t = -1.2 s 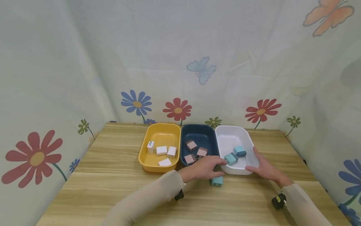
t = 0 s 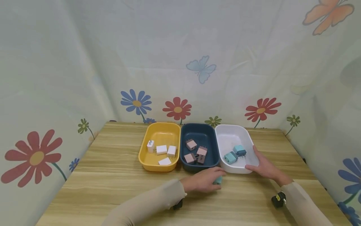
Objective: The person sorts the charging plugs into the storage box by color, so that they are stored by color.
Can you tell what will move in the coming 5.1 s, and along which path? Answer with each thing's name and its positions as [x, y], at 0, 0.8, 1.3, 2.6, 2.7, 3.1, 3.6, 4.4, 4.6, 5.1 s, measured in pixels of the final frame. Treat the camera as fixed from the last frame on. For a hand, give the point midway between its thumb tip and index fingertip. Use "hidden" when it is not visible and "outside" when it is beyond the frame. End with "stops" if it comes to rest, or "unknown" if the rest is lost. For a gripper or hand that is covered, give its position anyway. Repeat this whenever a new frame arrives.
teal charging plug: [217, 181] [217, 182] [216, 184] [218, 187] [220, 186] [227, 173] [229, 160] [227, 152] [225, 149] [225, 147]

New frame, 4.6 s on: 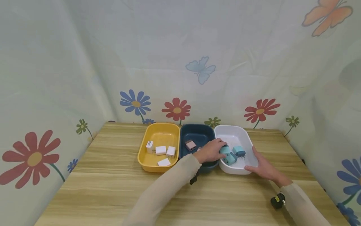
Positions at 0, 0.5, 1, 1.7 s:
left hand: [222, 149] [221, 146] [220, 144] [209, 149]

